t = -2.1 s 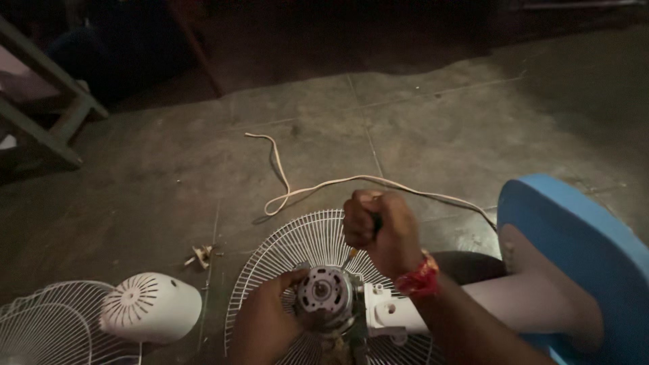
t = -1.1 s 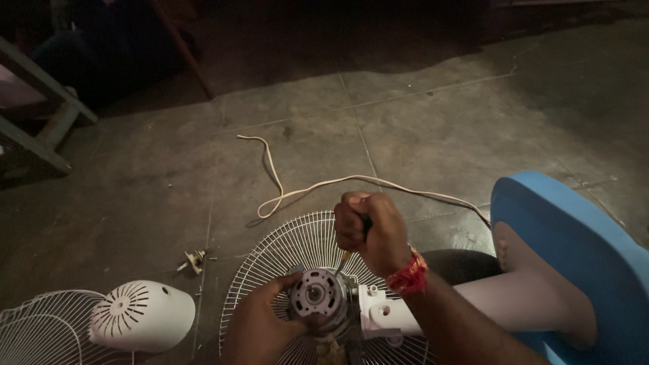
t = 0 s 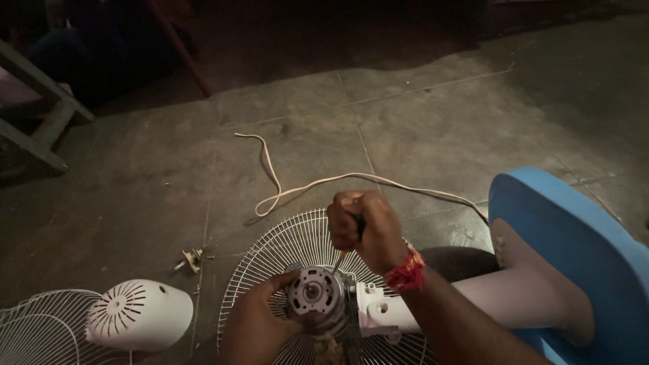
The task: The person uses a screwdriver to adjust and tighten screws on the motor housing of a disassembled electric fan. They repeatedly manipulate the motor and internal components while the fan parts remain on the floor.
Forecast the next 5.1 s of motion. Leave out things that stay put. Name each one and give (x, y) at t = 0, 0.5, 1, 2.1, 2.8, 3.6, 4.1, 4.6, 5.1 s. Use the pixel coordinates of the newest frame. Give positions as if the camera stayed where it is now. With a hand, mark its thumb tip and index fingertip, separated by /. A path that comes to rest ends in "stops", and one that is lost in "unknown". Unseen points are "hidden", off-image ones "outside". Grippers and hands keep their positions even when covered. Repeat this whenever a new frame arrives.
green-handled screwdriver: (347, 245) (331, 248) (306, 234) (308, 252) (320, 251) (307, 261) (302, 240) (317, 251) (316, 245)
left hand: (324, 318)/(298, 269) (324, 312)/(302, 262) (322, 252)/(321, 243) (333, 253)/(329, 250) (353, 277)/(312, 247) (332, 261)/(329, 258) (311, 262)/(319, 265) (323, 267)/(329, 257) (319, 255)/(317, 251)
right hand: (349, 200)/(359, 224) (319, 218)/(304, 210) (278, 218)/(275, 203) (269, 206)/(295, 234) (298, 191)/(319, 234) (265, 245)/(274, 231) (273, 195)/(289, 231) (284, 210)/(316, 227) (302, 189)/(299, 218)

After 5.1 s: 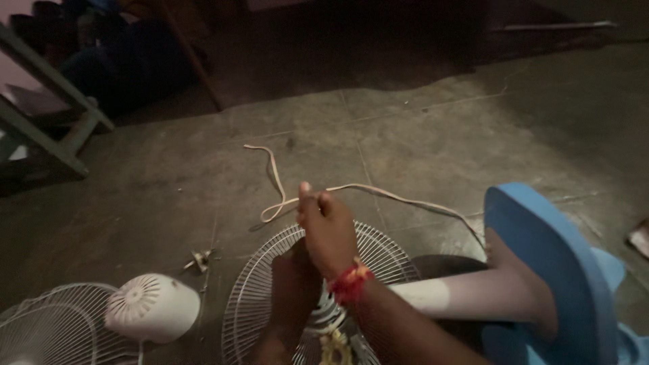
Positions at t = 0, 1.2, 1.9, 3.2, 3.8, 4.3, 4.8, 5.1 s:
green-handled screwdriver: (316, 241) (305, 240) (308, 239) (328, 246) (315, 243) (304, 248) (319, 241) (320, 241)
table fan body with exposed motor, white stand and blue base: (436, 295) (436, 295) (436, 295) (442, 294) (447, 295) stops
left hand: (318, 251)/(317, 248) (310, 195)/(324, 178) (310, 193)/(319, 180) (331, 196)/(330, 226) (293, 193)/(307, 219) (273, 190)/(290, 204) (342, 189)/(336, 234) (325, 212)/(316, 239)
right hand: (305, 190)/(302, 216) (291, 218)/(282, 210) (304, 243)/(296, 233) (334, 322)/(320, 279) (337, 324)/(326, 287) (315, 270)/(303, 237) (323, 261)/(319, 256) (341, 263)/(323, 246)

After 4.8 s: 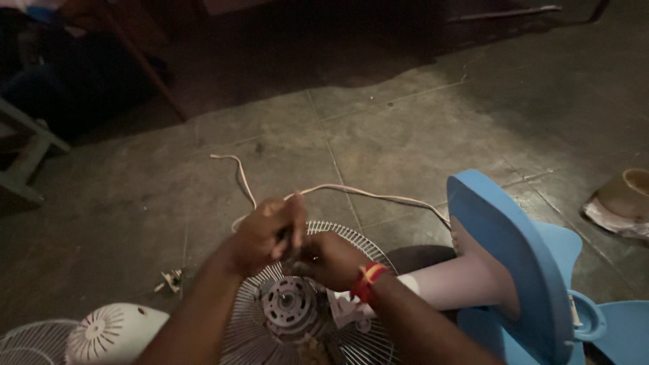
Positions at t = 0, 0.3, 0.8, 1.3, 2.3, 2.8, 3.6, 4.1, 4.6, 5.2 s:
green-handled screwdriver: (283, 252) (281, 255) (279, 234) (275, 257) (268, 261) (300, 247) (377, 322) (403, 288) (403, 291) (364, 226)
table fan body with exposed motor, white stand and blue base: (414, 289) (414, 289) (414, 289) (414, 289) (398, 286) (402, 285) (401, 294) (397, 272) (393, 273) (338, 217)
left hand: (298, 199)/(298, 245) (282, 224)/(277, 253) (254, 221)/(271, 214) (228, 240)/(273, 215) (295, 293)/(283, 281) (291, 288)/(280, 277) (312, 323)/(288, 267) (273, 279)/(270, 265) (277, 304)/(264, 279) (308, 331)/(283, 291)
right hand: (292, 272)/(288, 266) (306, 274)/(288, 257) (270, 192)/(252, 185) (254, 221)/(245, 209) (231, 243)/(265, 257) (285, 201)/(286, 226) (373, 277)/(363, 303) (379, 274)/(389, 300) (372, 272)/(376, 291) (338, 224)/(347, 237)

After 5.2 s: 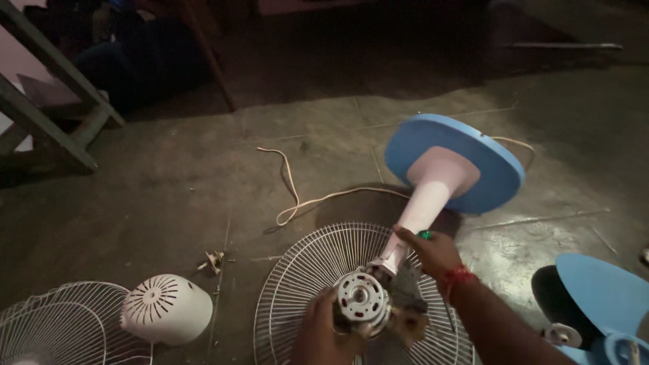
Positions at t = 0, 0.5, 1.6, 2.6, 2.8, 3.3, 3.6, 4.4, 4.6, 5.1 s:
green-handled screwdriver: (425, 237) (383, 213) (299, 256) (369, 285) (356, 283) (356, 284) (344, 282) (356, 285) (343, 277) (354, 275)
table fan body with exposed motor, white stand and blue base: (415, 223) (366, 201) (269, 260) (273, 278) (272, 268) (268, 267) (262, 271) stops
left hand: (364, 332)/(340, 288) (367, 320)/(355, 292) (354, 328)/(345, 302) (346, 328)/(337, 302) (348, 334)/(341, 310) (341, 325)/(334, 301) (351, 293)/(352, 277) (362, 299)/(361, 288) (357, 299)/(352, 292) (345, 289)/(346, 290)
right hand: (400, 231)/(403, 246) (361, 214)/(372, 219) (293, 282)/(288, 262) (386, 238)/(382, 267) (371, 240)/(365, 271) (360, 245)/(362, 272) (335, 260)/(325, 245) (347, 238)/(361, 275) (326, 242)/(348, 274) (339, 228)/(339, 268)

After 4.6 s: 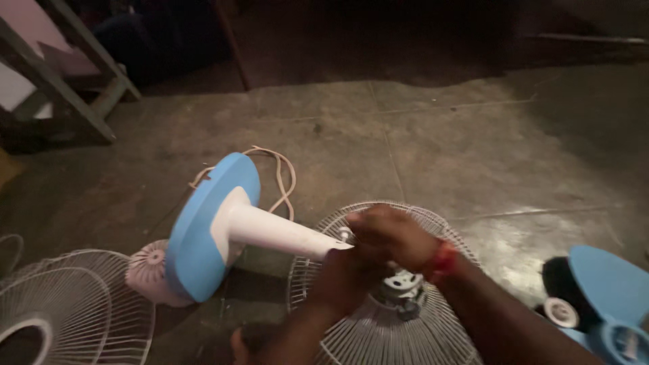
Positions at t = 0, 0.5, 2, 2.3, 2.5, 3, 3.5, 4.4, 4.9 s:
green-handled screwdriver: (377, 251) (389, 250) (384, 250) (387, 247) (388, 245) (392, 240) (372, 250) (409, 247) (398, 242)
left hand: (386, 274)/(380, 269) (375, 265)/(375, 266) (388, 210)/(399, 176) (458, 223)/(449, 237) (453, 222)/(436, 244) (425, 211)/(417, 235) (395, 228)/(391, 229) (423, 209)/(431, 231) (431, 250)/(426, 248)
right hand: (367, 216)/(387, 247) (384, 202)/(379, 241) (396, 212)/(381, 241) (378, 248)/(384, 224) (381, 252)/(388, 227) (375, 259)/(372, 240) (367, 253)/(357, 255) (413, 229)/(414, 221) (388, 206)/(365, 222)

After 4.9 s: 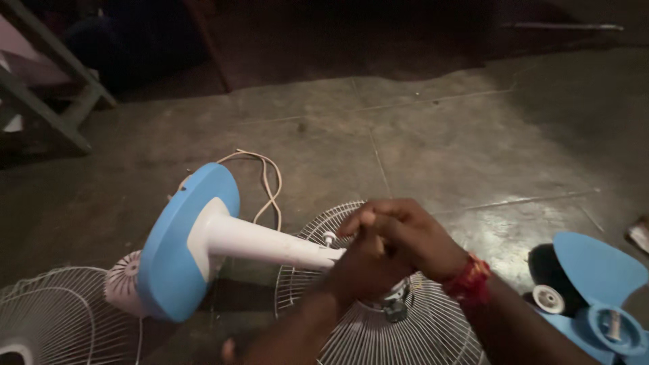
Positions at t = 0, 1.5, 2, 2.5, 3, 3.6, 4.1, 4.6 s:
green-handled screwdriver: (385, 250) (361, 263) (369, 280) (359, 275) (365, 275) (363, 269) (364, 269) (371, 266)
left hand: (419, 255)/(415, 253) (392, 275)/(350, 266) (365, 285)/(378, 250) (378, 283)/(370, 258) (385, 282)/(372, 259) (377, 278)/(375, 250) (373, 283)/(375, 256) (384, 282)/(378, 252)
right hand: (373, 216)/(350, 232) (373, 295)/(364, 244) (369, 286)/(372, 250) (367, 297)/(366, 251) (367, 291)/(368, 249) (370, 284)/(371, 236) (370, 288)/(371, 238) (375, 291)/(372, 240)

